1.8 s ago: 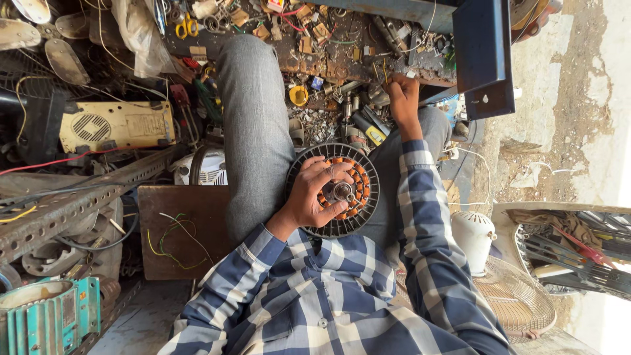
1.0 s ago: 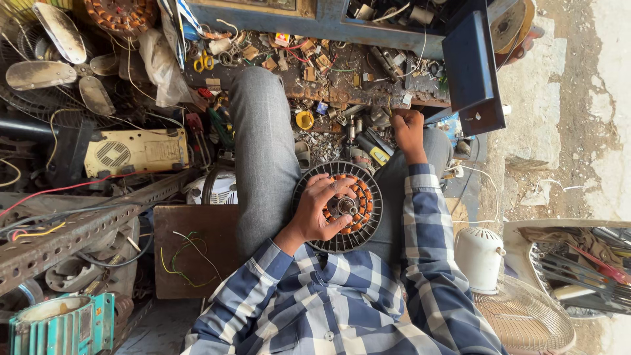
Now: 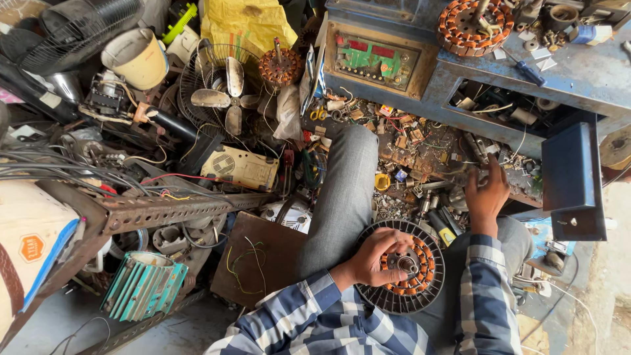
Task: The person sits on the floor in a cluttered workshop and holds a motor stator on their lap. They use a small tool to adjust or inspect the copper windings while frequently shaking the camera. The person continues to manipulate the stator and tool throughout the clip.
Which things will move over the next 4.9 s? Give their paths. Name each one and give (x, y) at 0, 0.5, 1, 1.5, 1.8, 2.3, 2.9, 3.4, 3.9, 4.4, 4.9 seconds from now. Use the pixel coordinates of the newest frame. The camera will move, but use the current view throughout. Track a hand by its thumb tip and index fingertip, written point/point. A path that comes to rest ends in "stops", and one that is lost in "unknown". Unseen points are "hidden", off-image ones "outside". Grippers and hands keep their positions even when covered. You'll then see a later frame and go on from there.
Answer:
blue-handled screwdriver: (525, 68) (525, 68) (525, 68) (525, 68) (525, 68) (525, 68) (525, 68) (525, 68) (532, 80) (539, 109) (525, 101)
left hand: (406, 278)/(414, 245) (410, 277)/(415, 246) (408, 277)/(422, 244) (408, 275)/(423, 243) (406, 274)/(424, 241) (413, 273)/(431, 240) (420, 277)/(435, 240) (424, 278)/(435, 243) (425, 281)/(433, 254) (423, 280)/(430, 259) (426, 282)/(433, 261)
right hand: (474, 168)/(487, 157) (478, 201)/(477, 200) (474, 202)/(474, 200) (476, 202)/(476, 200) (476, 203)/(475, 201) (476, 206)/(475, 204) (473, 205)/(471, 205) (471, 201)/(472, 197) (540, 85)/(551, 82) (550, 125)/(559, 123) (532, 116)/(539, 117)

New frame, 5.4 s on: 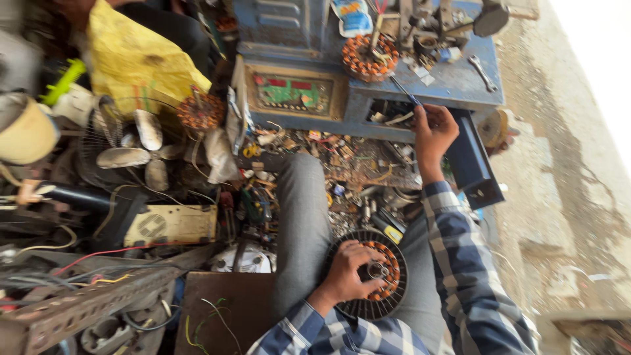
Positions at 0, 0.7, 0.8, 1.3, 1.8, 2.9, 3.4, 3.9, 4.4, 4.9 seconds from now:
blue-handled screwdriver: (411, 98) (414, 96) (412, 95) (415, 92) (424, 78) stops
left hand: (382, 282)/(382, 261) (375, 282)/(374, 260) (374, 281)/(374, 260) (373, 282)/(374, 260) (376, 285)/(378, 255) (375, 279)/(370, 249) (375, 277)/(372, 248) (379, 276)/(369, 256) (379, 279)/(363, 259) (378, 279)/(362, 258)
right hand: (419, 106)/(422, 107) (424, 103)/(427, 105) (427, 102)/(430, 105) (427, 98)/(430, 94) (425, 106)/(439, 95) (407, 204)/(407, 202) stops

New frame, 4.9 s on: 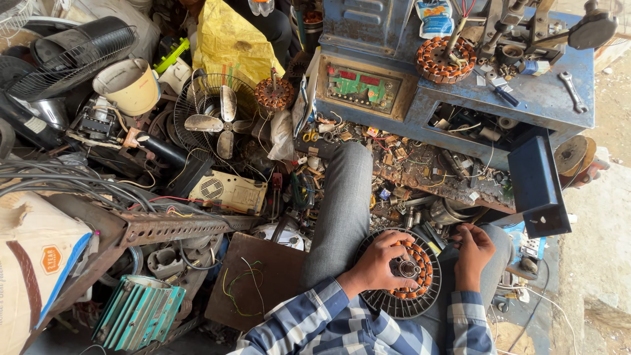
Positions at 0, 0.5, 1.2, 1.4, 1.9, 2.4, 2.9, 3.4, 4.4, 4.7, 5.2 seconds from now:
copper-wound stator on round black grille: (403, 271) (403, 271) (403, 272) (403, 271) (404, 271) (404, 272) (404, 272) (404, 272) (405, 286) stops
left hand: (417, 288)/(403, 264) (416, 287)/(412, 263) (416, 288)/(411, 264) (416, 288)/(411, 264) (417, 288)/(411, 264) (417, 288)/(411, 264) (417, 288)/(410, 264) (416, 289)/(410, 264) (327, 206)/(348, 197) (433, 213)/(432, 200) (413, 238)/(419, 229)
right hand: (464, 227)/(464, 226) (461, 226)/(463, 225) (462, 228)/(463, 226) (462, 228)/(463, 227) (462, 228)/(462, 226) (462, 228)/(462, 226) (463, 228)/(463, 226) (463, 229)/(463, 227) (526, 293)/(513, 289) (465, 229)/(460, 226) (428, 233)/(429, 229)

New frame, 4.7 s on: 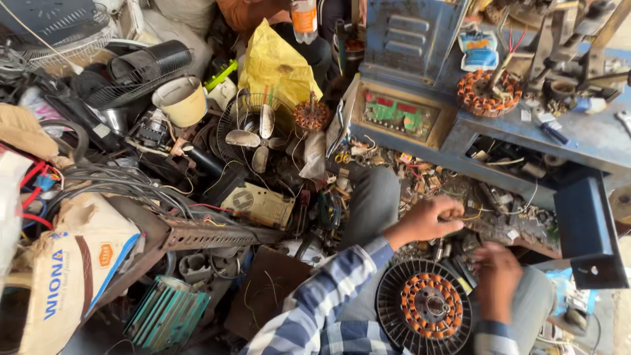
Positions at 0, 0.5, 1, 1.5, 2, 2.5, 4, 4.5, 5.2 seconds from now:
left hand: (459, 227)/(459, 215) (436, 253)/(444, 244) (436, 256)/(436, 253) (429, 254)/(434, 254) (433, 259)/(435, 256) (428, 259)/(435, 255) (428, 253)/(429, 247) (434, 252)/(434, 245) (440, 315)/(439, 297)
right hand: (493, 248)/(487, 245) (452, 250)/(453, 247) (447, 251)/(450, 248) (478, 240)/(491, 235) (438, 251)/(442, 244) (436, 256)/(439, 249) (440, 253)/(446, 246) (437, 255)/(446, 246) (438, 317)/(444, 301)

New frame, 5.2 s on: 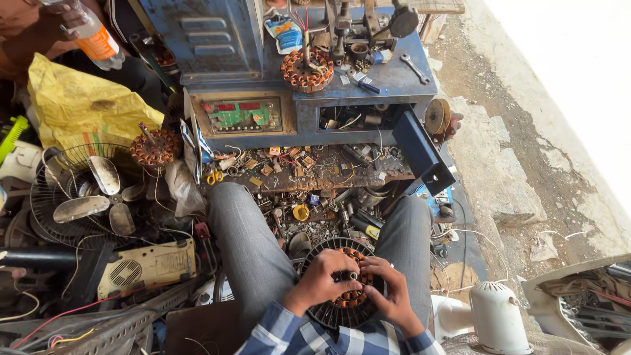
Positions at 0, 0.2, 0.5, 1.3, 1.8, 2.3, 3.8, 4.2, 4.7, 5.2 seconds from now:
copper-wound stator on round black grille: (345, 280) (343, 273) (358, 273) (342, 259) (342, 263) (350, 266) (349, 257) stops
left hand: (364, 288)/(357, 270) (362, 281)/(351, 257) (361, 287)/(347, 259) (358, 290)/(354, 276) (354, 289)/(353, 283) (364, 296)/(361, 286) stops
right hand: (365, 288)/(363, 270) (360, 288)/(361, 273) (368, 279)/(368, 270) (370, 271)/(365, 257) (367, 274)/(368, 266) (377, 273)/(376, 266) (372, 269)/(371, 262) (374, 268)/(372, 261) (379, 268)/(378, 261) (379, 269)/(383, 262)

